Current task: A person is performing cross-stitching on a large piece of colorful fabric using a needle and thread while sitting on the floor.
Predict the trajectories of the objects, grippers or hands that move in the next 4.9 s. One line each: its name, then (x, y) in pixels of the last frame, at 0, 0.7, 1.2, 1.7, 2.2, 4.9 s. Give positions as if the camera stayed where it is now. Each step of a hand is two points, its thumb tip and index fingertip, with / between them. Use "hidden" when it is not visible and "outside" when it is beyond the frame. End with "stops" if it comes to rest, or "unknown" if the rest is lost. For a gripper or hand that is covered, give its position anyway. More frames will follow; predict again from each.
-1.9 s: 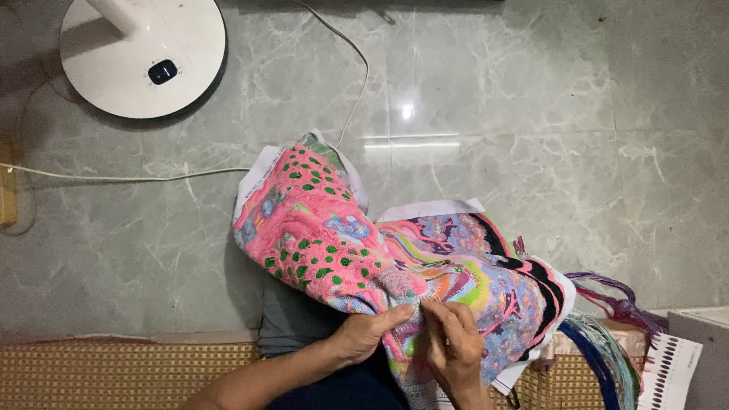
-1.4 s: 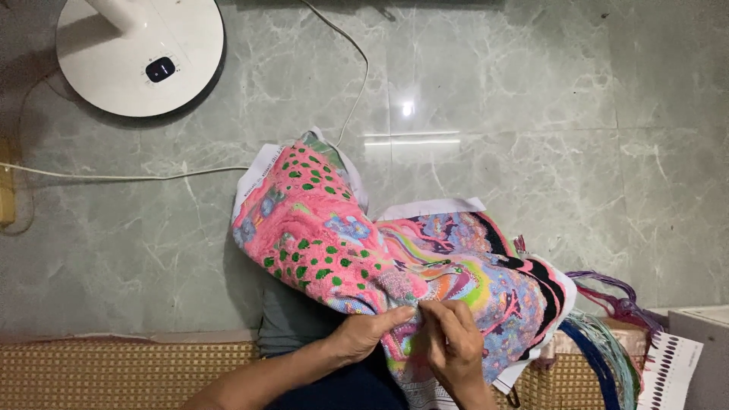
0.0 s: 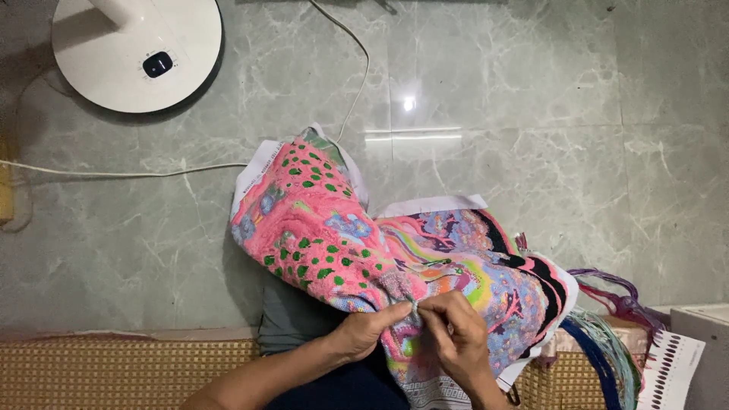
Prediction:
needle with pale thread: (415, 306) hidden hidden (418, 334) (419, 308) hidden
right hand: (421, 314)/(419, 312) (414, 315)/(414, 301) (398, 316)/(405, 304) (401, 364)/(403, 357) (426, 326)/(426, 306) unknown

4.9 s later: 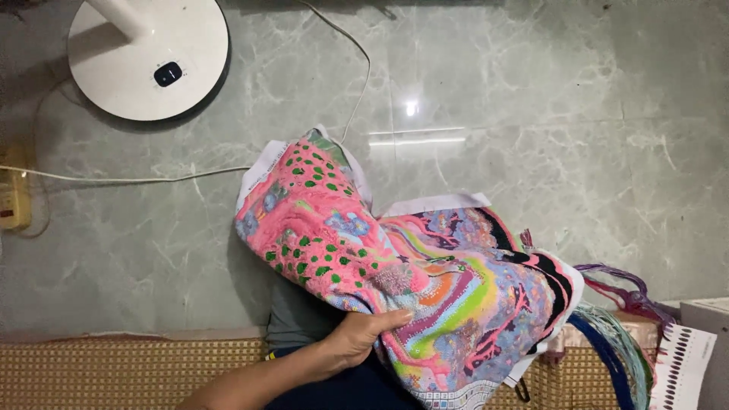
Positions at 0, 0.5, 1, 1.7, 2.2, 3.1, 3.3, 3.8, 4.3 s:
colorful cross-stitch fabric: (393, 262) (389, 271) (402, 281) (431, 259) (441, 266) stops
left hand: (404, 320)/(410, 311) (372, 330)/(389, 323) (419, 340)/(446, 317) (451, 301)/(460, 302) (453, 302)/(464, 306) (457, 308)/(463, 307) (455, 308)/(462, 306) (457, 308)/(468, 307) (454, 310)/(463, 310)

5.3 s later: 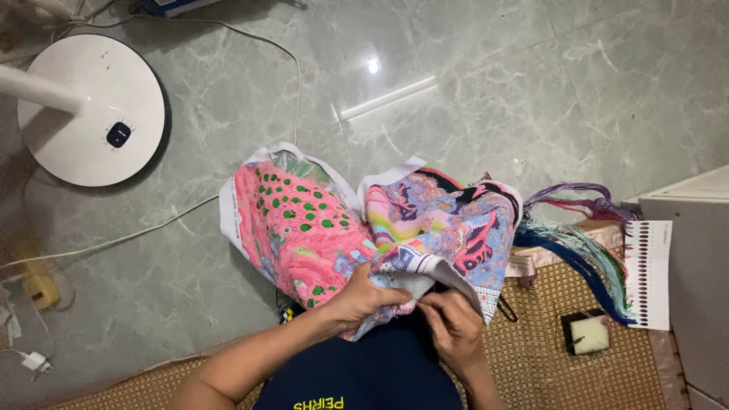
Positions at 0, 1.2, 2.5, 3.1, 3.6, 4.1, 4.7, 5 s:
left hand: (405, 299)/(410, 274) (401, 299)/(402, 258) (401, 279)/(390, 268) (401, 279)/(394, 266) (417, 298)/(421, 269) stops

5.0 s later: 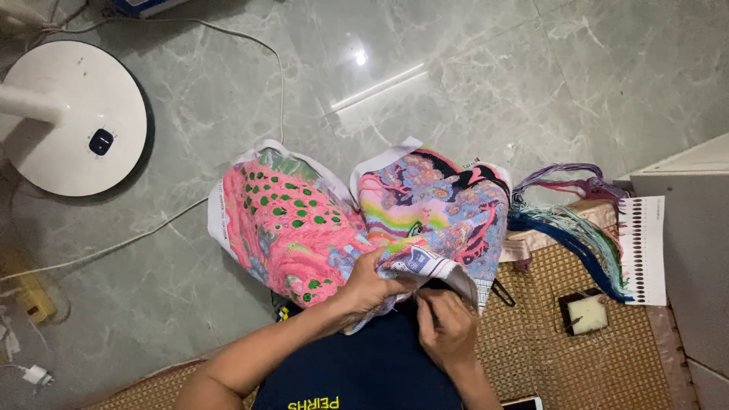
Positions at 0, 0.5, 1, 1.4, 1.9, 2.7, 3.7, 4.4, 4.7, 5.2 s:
needle with pale thread: (415, 294) (443, 300) (434, 308) (430, 310) (425, 296) (400, 268) (404, 277) (425, 279) (441, 284) (459, 308)
black thread snips: (502, 294) (502, 294) (502, 294) (502, 294) (502, 294) (483, 295) (407, 304) (498, 321) (470, 315) (464, 315)
left hand: (411, 288)/(409, 259) (402, 269)/(400, 246) (408, 286)/(398, 264) (421, 318)/(428, 307) (422, 300)/(422, 299) (399, 265)/(397, 270) (402, 275)/(402, 276) (418, 279)/(424, 277) (437, 288)/(436, 287) (458, 312)/(459, 313)
right hand: (423, 302)/(420, 295) (449, 307)/(445, 305) (441, 317)/(438, 313) (422, 313)/(424, 313) (427, 301)/(419, 305) (485, 302)/(498, 299) (415, 317)/(427, 299) (501, 327)/(503, 325) (496, 319)/(499, 313) (457, 316)/(454, 317)

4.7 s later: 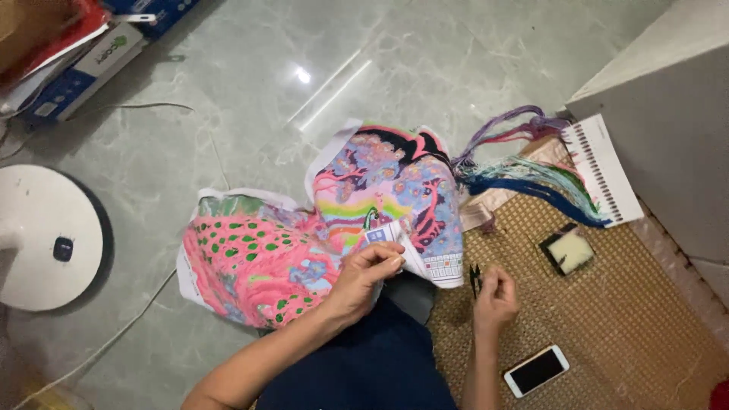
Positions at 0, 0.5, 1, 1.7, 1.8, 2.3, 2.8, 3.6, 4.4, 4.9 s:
needle with pale thread: (402, 257) (429, 275) (573, 267) (567, 265) (564, 267) hidden hidden hidden hidden hidden
second threaded needle: hidden hidden hidden hidden hidden (569, 269) (574, 283) (446, 248) hidden hidden
left hand: (399, 263)/(399, 262) (426, 279)/(429, 280) (399, 277)/(403, 268) (368, 273)/(370, 265) (367, 272)/(370, 264) (371, 274)/(374, 265) (372, 273)/(375, 266) (441, 300)/(475, 227) (161, 250)/(169, 250) (151, 235)/(157, 238)
right hand: (488, 275)/(491, 269) (432, 283)/(430, 285) (573, 269)/(567, 271) (573, 270)/(572, 269) (585, 280)/(582, 279) (570, 285)/(568, 279) (566, 299)/(582, 281) (457, 253)/(463, 249) unknown

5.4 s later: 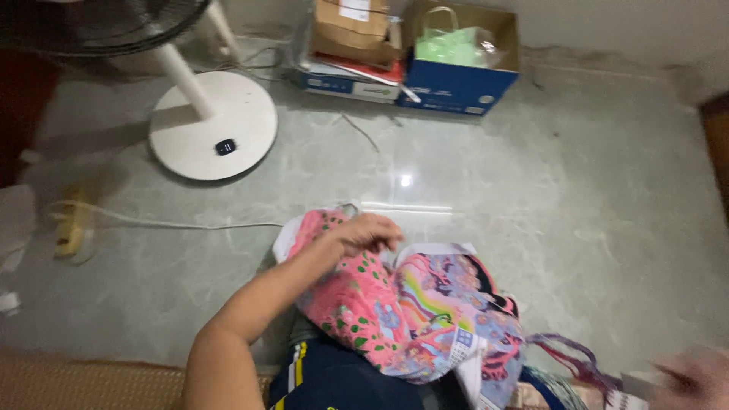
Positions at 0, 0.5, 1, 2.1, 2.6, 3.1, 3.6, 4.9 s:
second threaded needle: hidden (466, 312) (472, 315) (465, 324) (475, 336) (491, 355) (513, 369) (515, 339)
left hand: (396, 233)/(397, 236) (459, 311)/(460, 316) (463, 311)/(468, 316) (469, 320)/(476, 312) (469, 335)/(452, 332) (472, 346)/(464, 339) outside (478, 348)/(483, 349)
right hand: (631, 345)/(630, 338) (473, 314)/(469, 315) (475, 325)/(472, 324) (467, 332)/(461, 325) (478, 344)/(469, 338) (498, 365)/(494, 357) (519, 384)/(512, 379) (520, 343)/(517, 336)

